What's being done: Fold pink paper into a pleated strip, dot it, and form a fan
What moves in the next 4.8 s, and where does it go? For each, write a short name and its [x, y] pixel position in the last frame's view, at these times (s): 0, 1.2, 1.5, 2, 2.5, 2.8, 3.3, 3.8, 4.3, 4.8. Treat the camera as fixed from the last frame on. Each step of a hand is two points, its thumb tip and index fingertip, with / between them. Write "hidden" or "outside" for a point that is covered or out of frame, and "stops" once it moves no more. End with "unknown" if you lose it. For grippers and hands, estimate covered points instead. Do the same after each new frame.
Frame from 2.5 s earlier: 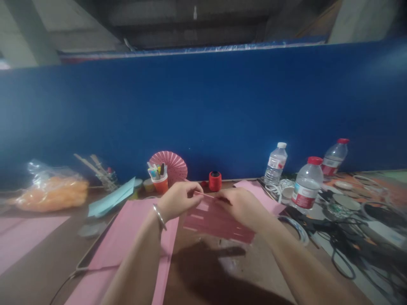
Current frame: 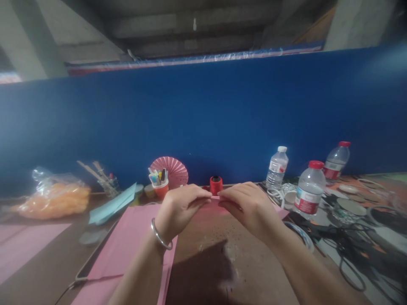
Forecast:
pleated pink paper sheet: [215, 209] [218, 206] [220, 205] [220, 209] [221, 212] [221, 212] [221, 213] [222, 217] [220, 219] [218, 211]
left hand: [208, 200]/[213, 198] [214, 200]/[219, 200] [210, 197]/[215, 198] [216, 200]/[220, 197] [213, 199]/[216, 203] [217, 201]/[222, 200] [216, 202]/[221, 203] [217, 203]/[221, 209] [215, 203]/[218, 208] [197, 201]/[203, 197]
right hand: [223, 202]/[219, 198] [228, 199]/[226, 197] [235, 193]/[233, 186] [233, 191]/[230, 189] [226, 199]/[225, 192] [223, 202]/[223, 199] [225, 200]/[221, 196] [224, 200]/[222, 202] [228, 197]/[225, 200] [240, 184]/[238, 187]

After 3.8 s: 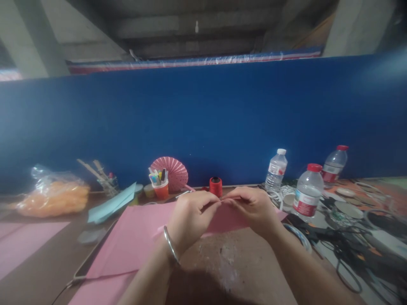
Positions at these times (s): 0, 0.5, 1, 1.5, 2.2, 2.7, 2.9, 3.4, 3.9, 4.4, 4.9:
pleated pink paper sheet: [223, 217] [220, 219] [218, 211] [222, 223] [227, 230] [225, 229] [223, 227] [221, 224] [222, 224] [220, 216] [214, 210]
left hand: [218, 203]/[222, 209] [215, 203]/[219, 208] [198, 201]/[203, 197] [211, 210]/[215, 204] [210, 199]/[211, 195] [211, 199]/[214, 191] [213, 200]/[216, 193] [216, 204]/[219, 200] [215, 201]/[217, 199] [190, 185]/[194, 186] [181, 191]/[184, 193]
right hand: [225, 200]/[222, 202] [228, 197]/[226, 200] [240, 185]/[238, 188] [230, 203]/[229, 209] [229, 199]/[231, 213] [227, 201]/[224, 209] [223, 203]/[223, 209] [222, 204]/[219, 210] [223, 202]/[218, 206] [239, 196]/[237, 202] [248, 187]/[248, 194]

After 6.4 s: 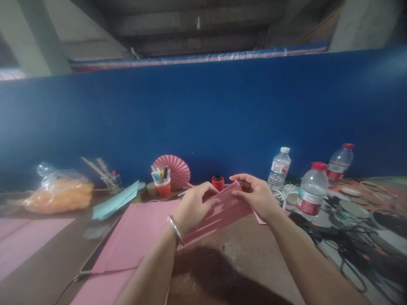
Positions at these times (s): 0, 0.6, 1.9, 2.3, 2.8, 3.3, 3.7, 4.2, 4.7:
pleated pink paper sheet: [219, 213] [220, 220] [221, 222] [223, 220] [220, 231] [220, 235] stops
left hand: [219, 200]/[220, 197] [220, 206]/[221, 204] [204, 211]/[200, 218] [192, 212]/[190, 218] [208, 226]/[212, 223] [209, 222]/[211, 222] [206, 223]/[208, 226] [204, 232]/[211, 229] [201, 225]/[197, 227]
right hand: [232, 192]/[230, 179] [230, 191]/[230, 192] [238, 200]/[236, 199] [238, 200]/[238, 201] [233, 216]/[230, 217] [228, 222]/[229, 222] [229, 226]/[224, 226] [219, 234]/[221, 232] [241, 227]/[244, 232]

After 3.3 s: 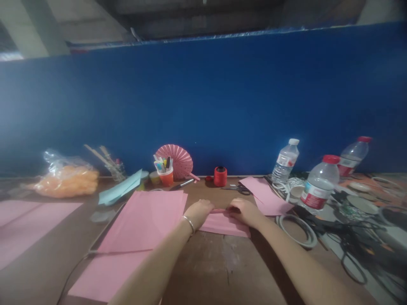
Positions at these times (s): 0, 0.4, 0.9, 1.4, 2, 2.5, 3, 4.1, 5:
left hand: [210, 210]/[212, 211] [207, 212]/[209, 214] [205, 220]/[212, 218] [202, 214]/[198, 215] [215, 218]/[215, 217] [215, 216]/[215, 215] [218, 222]/[217, 214] [217, 216]/[215, 215] [215, 213]/[215, 216]
right hand: [229, 211]/[229, 211] [230, 216]/[225, 215] [219, 222]/[221, 220] [241, 217]/[244, 221] [226, 220]/[229, 218] [225, 213]/[225, 215] [226, 214]/[222, 213] [226, 219]/[227, 218] [229, 211]/[228, 213]

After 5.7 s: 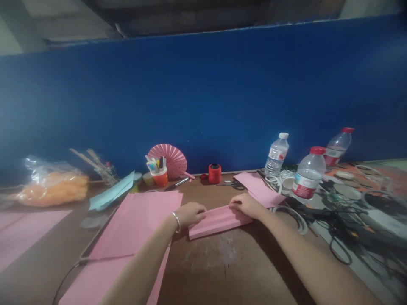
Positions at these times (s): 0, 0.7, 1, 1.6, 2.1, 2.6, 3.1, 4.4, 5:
left hand: [205, 216]/[206, 218] [213, 213]/[212, 219] [200, 215]/[197, 221] [205, 211]/[208, 212] [208, 210]/[208, 212] [206, 210]/[212, 207] [206, 211]/[209, 211] [186, 215]/[194, 213] [206, 216]/[207, 216]
right hand: [231, 205]/[231, 209] [223, 208]/[221, 211] [229, 204]/[228, 208] [228, 205]/[227, 207] [224, 210]/[221, 207] [223, 208]/[221, 209] [225, 209]/[224, 209] [237, 208]/[234, 208] [226, 213]/[226, 214]

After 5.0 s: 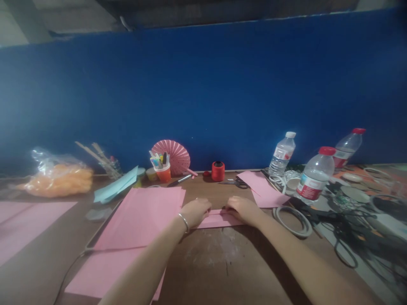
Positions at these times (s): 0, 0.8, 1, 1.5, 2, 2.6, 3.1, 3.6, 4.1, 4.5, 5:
left hand: [209, 213]/[209, 213] [195, 211]/[193, 214] [182, 207]/[183, 207] [207, 214]/[208, 219] [205, 213]/[205, 211] [206, 205]/[205, 209] [214, 212]/[213, 207] [213, 210]/[212, 208] [216, 209]/[213, 210] [216, 209]/[213, 211] [211, 206]/[213, 208]
right hand: [229, 211]/[228, 212] [223, 211]/[222, 212] [224, 210]/[224, 213] [228, 211]/[229, 212] [244, 209]/[244, 210] [221, 210]/[221, 207] [225, 208]/[218, 203] [224, 210]/[221, 204] [225, 208]/[226, 209] [223, 209]/[226, 210] [232, 202]/[232, 204]

